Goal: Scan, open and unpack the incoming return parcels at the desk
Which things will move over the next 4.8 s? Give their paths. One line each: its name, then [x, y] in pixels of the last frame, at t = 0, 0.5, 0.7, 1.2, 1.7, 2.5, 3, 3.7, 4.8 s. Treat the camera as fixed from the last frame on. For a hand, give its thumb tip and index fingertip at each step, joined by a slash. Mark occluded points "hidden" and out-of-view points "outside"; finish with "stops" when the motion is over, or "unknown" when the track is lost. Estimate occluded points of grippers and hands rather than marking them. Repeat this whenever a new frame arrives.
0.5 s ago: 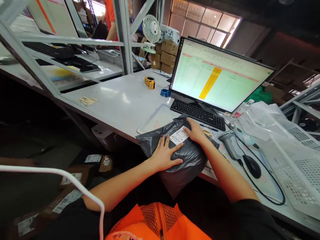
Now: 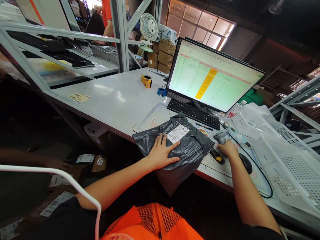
dark gray plastic mailer bag: [175, 150] [176, 149] [175, 151] [174, 152] [172, 151] [171, 150] [171, 149] [171, 149] [169, 135]
gray handheld barcode scanner: [222, 139] [209, 123] [196, 126] [220, 117] [209, 111] [230, 136] [231, 143] stops
black and yellow utility knife: [216, 155] [216, 155] [216, 155] [216, 155] [216, 155] [216, 155] [216, 155] [216, 155] [171, 123]
right hand: [214, 143]/[221, 134] [211, 135]/[214, 136] [198, 140]/[201, 138] [209, 133]/[211, 133] [198, 126]/[204, 127] [223, 138]/[229, 137] [207, 126]/[208, 123] [210, 127]/[207, 122] [174, 123]/[168, 121]

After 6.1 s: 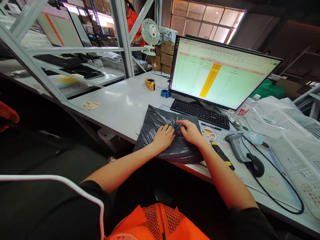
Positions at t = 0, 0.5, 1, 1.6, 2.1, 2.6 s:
dark gray plastic mailer bag: [170, 135] [169, 134] [169, 136] [170, 136] [171, 135] [166, 148]
left hand: [174, 135]/[172, 132] [175, 135]/[170, 136] [173, 134]/[173, 129] [172, 141]/[168, 144] [184, 148]/[176, 151] [144, 151]/[141, 159]
right hand: [182, 128]/[176, 124] [178, 130]/[173, 125] [179, 132]/[175, 125] [176, 132]/[176, 124] [176, 121]/[175, 121] [179, 117]/[177, 116]

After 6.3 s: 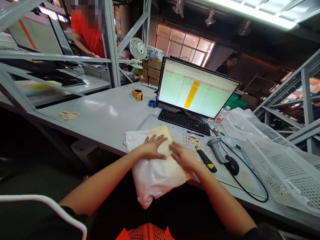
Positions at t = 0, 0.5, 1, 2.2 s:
white and yellow plastic pouch: [156, 165] [149, 165] [154, 168] [153, 164]
left hand: [166, 159]/[166, 139] [171, 152]/[170, 138] [177, 158]/[175, 141] [155, 136]/[151, 135]
right hand: [173, 153]/[170, 145] [209, 151]/[211, 146] [210, 149]/[216, 148] [205, 136]/[210, 132]

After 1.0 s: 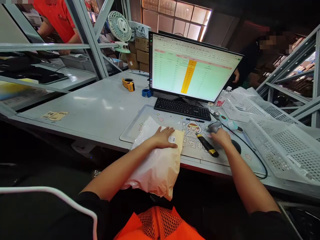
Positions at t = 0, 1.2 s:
left hand: [177, 147]/[174, 130] [153, 127]/[148, 126]
right hand: [211, 134]/[216, 133] [205, 121]/[210, 117]

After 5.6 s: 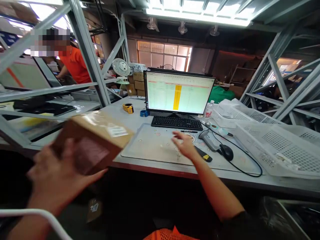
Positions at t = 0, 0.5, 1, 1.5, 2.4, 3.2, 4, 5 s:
gray handheld barcode scanner: [209, 140] [206, 139] [195, 151] [190, 152] [202, 139] stops
black and yellow utility knife: [203, 155] [203, 155] [203, 155] [203, 155] [203, 155] [203, 155] [193, 145] [199, 154]
taped brown cardboard box: [94, 141] [164, 137] [164, 138] [164, 137] [157, 141] [160, 141] [160, 144] hidden
left hand: [107, 164]/[84, 135] [169, 149]/[174, 133] [155, 148]/[142, 129] [158, 153]/[140, 134] [150, 149]/[146, 141] [149, 152]/[146, 139] [151, 155]/[150, 145] unknown
right hand: [171, 139]/[170, 134] [203, 143]/[209, 139] [199, 158]/[199, 158] [196, 158]/[193, 152] [191, 126]/[194, 125] [187, 137]/[188, 135] [182, 133]/[184, 138] [189, 139]/[190, 144]

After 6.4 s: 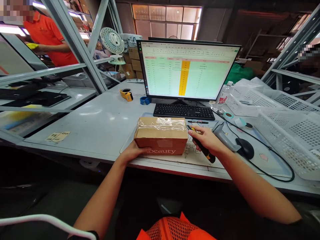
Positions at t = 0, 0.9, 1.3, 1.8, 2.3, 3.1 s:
black and yellow utility knife: [202, 147] [155, 122] [166, 128] [209, 140] hidden hidden
taped brown cardboard box: [162, 136] [165, 141] [165, 140] [161, 142] [166, 138] [169, 137]
left hand: [152, 148]/[149, 135] [150, 150]/[146, 125] [151, 150]/[145, 125] [156, 143]/[149, 126] [167, 140]/[163, 134] [166, 137]/[155, 138]
right hand: [187, 130]/[184, 128] [157, 125]/[151, 118] [169, 126]/[165, 126] [205, 141]/[203, 134] [184, 125]/[183, 117] [167, 111]/[179, 119]

